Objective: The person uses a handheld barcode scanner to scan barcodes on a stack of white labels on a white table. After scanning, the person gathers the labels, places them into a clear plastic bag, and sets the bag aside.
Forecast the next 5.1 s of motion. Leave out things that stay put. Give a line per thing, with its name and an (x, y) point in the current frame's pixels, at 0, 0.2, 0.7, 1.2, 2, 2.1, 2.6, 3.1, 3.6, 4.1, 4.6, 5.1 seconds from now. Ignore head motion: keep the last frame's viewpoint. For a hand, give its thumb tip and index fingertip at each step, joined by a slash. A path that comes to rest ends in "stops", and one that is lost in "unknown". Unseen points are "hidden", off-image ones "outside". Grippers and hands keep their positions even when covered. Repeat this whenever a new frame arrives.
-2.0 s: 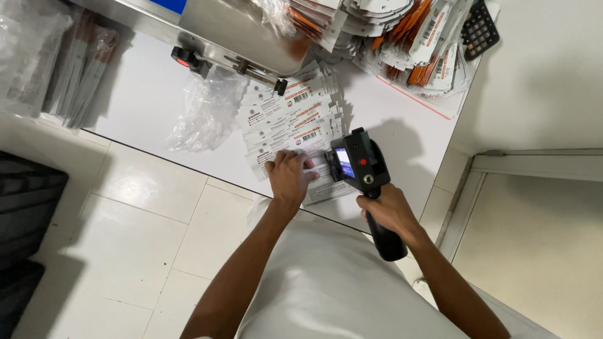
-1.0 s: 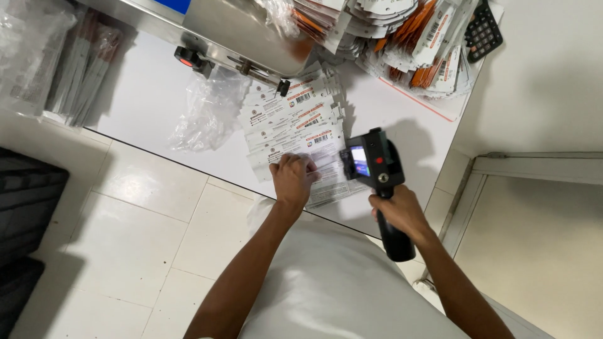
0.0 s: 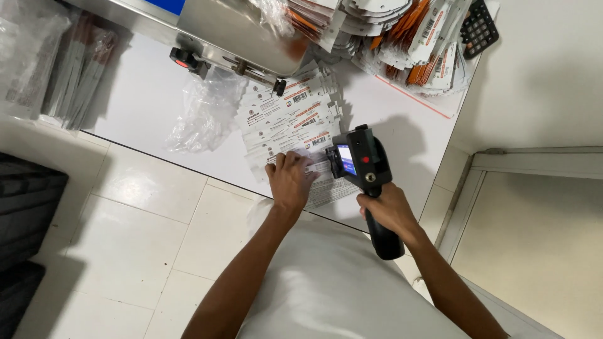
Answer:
black handheld scanner: (368, 177) (384, 173) (368, 179) (394, 176) (417, 175) (419, 175) (422, 177) (436, 182) (439, 194) (396, 187) (410, 182) (375, 182)
fanned pile of white labels: (290, 117) (290, 117) (290, 117) (290, 117) (290, 117) (290, 117) (290, 117) (286, 103) (283, 110) stops
left hand: (316, 176)/(309, 166) (310, 171)/(307, 170) (315, 180)/(308, 168) (299, 160)/(290, 146) (309, 176)/(309, 174) (309, 175)/(309, 173) outside/(553, 308) (292, 140)/(299, 121) (321, 173)/(318, 170) (318, 177)/(312, 160) (312, 173)/(310, 174) (314, 180)/(310, 173)
right hand: (356, 199)/(362, 214) (371, 191)/(376, 206) (354, 199)/(363, 211) (374, 193)/(381, 205) (394, 195)/(396, 210) (394, 195)/(396, 210) (398, 199)/(397, 211) (416, 204)/(413, 199) (415, 215)/(412, 211) (372, 209)/(375, 220) (389, 200)/(392, 216) (359, 205)/(367, 221)

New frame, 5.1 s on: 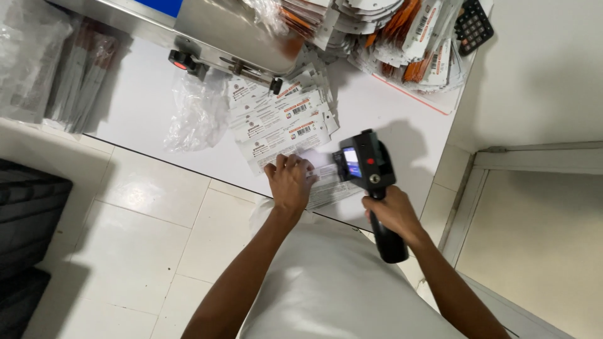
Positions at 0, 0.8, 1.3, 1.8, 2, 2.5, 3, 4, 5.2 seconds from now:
black handheld scanner: (373, 179) (367, 180) (391, 179) (406, 169) (417, 169) (407, 173) (365, 173) (414, 174) (396, 175)
left hand: (313, 179)/(309, 172) (314, 182)/(308, 174) (292, 166)/(283, 150) (312, 181)/(309, 176) (306, 177)/(305, 177) (284, 161)/(281, 156) (312, 181)/(306, 169) (301, 174)/(298, 169) (317, 186)/(314, 175)
right hand: (358, 202)/(366, 218) (354, 203)/(360, 216) (374, 199)/(379, 212) (391, 187)/(395, 200) (398, 188)/(398, 200) (387, 195)/(389, 207) (353, 197)/(361, 208) (395, 195)/(398, 207) (384, 200)/(389, 212)

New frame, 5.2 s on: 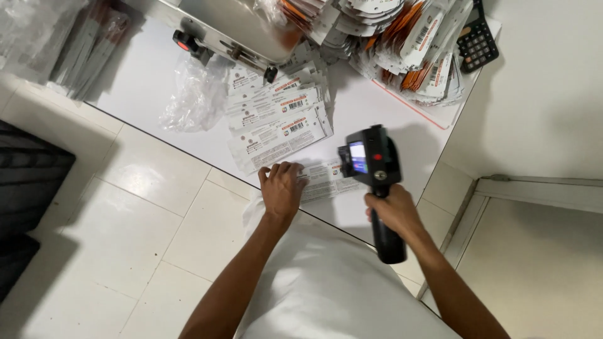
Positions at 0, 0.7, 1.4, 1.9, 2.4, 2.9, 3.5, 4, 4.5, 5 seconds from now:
black handheld scanner: (378, 176) (403, 182) (386, 168) (410, 171) (358, 181) (412, 168) (418, 168) (410, 170) (354, 173) (373, 173)
left hand: (303, 182)/(301, 170) (276, 159)/(268, 153) (304, 182)/(300, 169) (302, 178)/(299, 174) (308, 184)/(303, 172) (353, 247)/(361, 197) (308, 201)/(307, 163) (293, 162)/(293, 157) (303, 169)/(297, 166) (288, 155)/(285, 145)
right hand: (363, 200)/(367, 212) (382, 203)/(383, 215) (372, 191)/(376, 197) (389, 193)/(391, 193) (344, 205)/(351, 216) (393, 188)/(393, 193) (397, 193)/(397, 187) (390, 194)/(389, 193) (342, 197)/(347, 205) (355, 194)/(361, 205)

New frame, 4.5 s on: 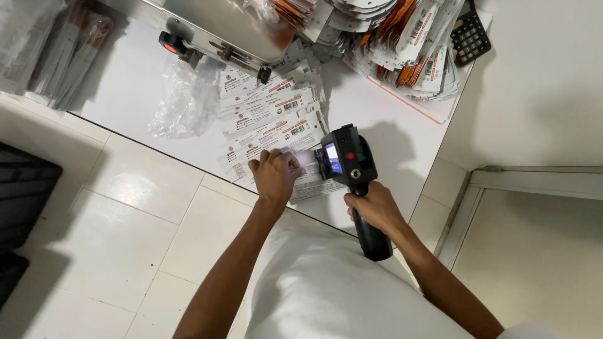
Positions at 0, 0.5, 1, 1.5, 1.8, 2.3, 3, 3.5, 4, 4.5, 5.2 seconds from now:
black handheld scanner: (354, 174) (374, 173) (392, 168) (385, 167) (365, 174) (394, 168) (354, 177) (373, 172) (388, 165) (364, 172) (369, 173)
left hand: (300, 172)/(294, 170) (284, 159)/(281, 148) (276, 154)/(270, 152) (296, 173)/(294, 172) (289, 167)/(278, 154) (278, 160)/(275, 160) (302, 178)/(297, 176) (283, 161)/(272, 148) (292, 171)/(288, 168) (305, 181)/(296, 171) (298, 173)/(289, 162)
right hand: (344, 200)/(348, 208) (357, 196)/(363, 207) (375, 191)/(378, 201) (369, 189)/(376, 201) (347, 195)/(356, 210) (375, 188)/(379, 201) (342, 199)/(352, 211) (358, 192)/(363, 204) (373, 183)/(376, 195) (350, 194)/(359, 204) (353, 195)/(360, 208)

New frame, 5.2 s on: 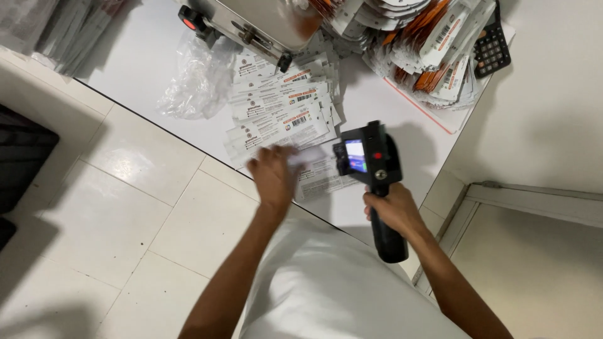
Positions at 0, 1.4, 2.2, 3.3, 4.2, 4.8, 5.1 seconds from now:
black handheld scanner: (378, 175) (405, 167) (399, 167) (414, 167) (414, 169) (357, 172) (357, 170)
left hand: (304, 167)/(297, 156) (278, 152)/(275, 150) (274, 146)/(267, 135) (302, 170)/(300, 169) (304, 165)/(303, 163) (308, 174)/(303, 159) (307, 172)/(303, 159)
right hand: (359, 196)/(365, 209) (385, 187)/(389, 202) (381, 187)/(386, 199) (395, 192)/(394, 186) (395, 194)/(392, 194) (347, 196)/(352, 207) (348, 192)/(353, 203)

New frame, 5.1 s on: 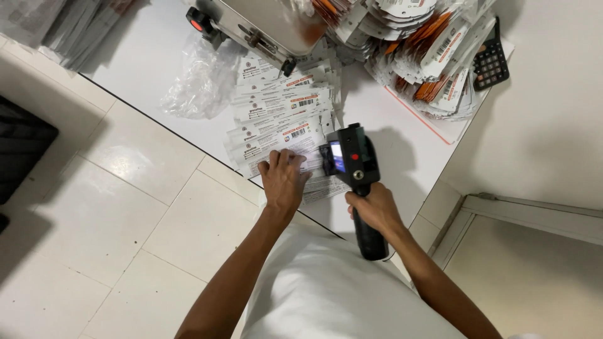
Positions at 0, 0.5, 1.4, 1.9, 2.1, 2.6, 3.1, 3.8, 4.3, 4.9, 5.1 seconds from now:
black handheld scanner: (356, 175) (361, 173) (418, 186) (420, 194) (391, 189) (402, 177) (420, 181) (397, 183) (365, 179) (411, 178) (389, 178)
fanned pile of white labels: (284, 106) (284, 106) (279, 92) (278, 98) stops
small stack of white labels: (320, 184) (320, 184) (320, 184) (344, 177) (341, 181) (348, 179) (349, 178) (336, 180) stops
left hand: (306, 175)/(303, 162) (306, 175)/(302, 162) (278, 123)/(272, 108) (338, 199)/(334, 160) (314, 197)/(314, 175) (335, 208)/(326, 172) (356, 187)/(343, 186) (306, 160)/(300, 147) (315, 180)/(313, 169) (306, 157)/(306, 154) (299, 152)/(293, 140)
right hand: (346, 196)/(350, 208) (348, 194)/(352, 204) (395, 207)/(396, 203) (395, 212)/(396, 211) (371, 207)/(372, 218) (386, 196)/(389, 208) (399, 204)/(398, 199) (378, 201)/(380, 211) (354, 198)/(362, 212) (390, 196)/(390, 209) (370, 195)/(374, 208)

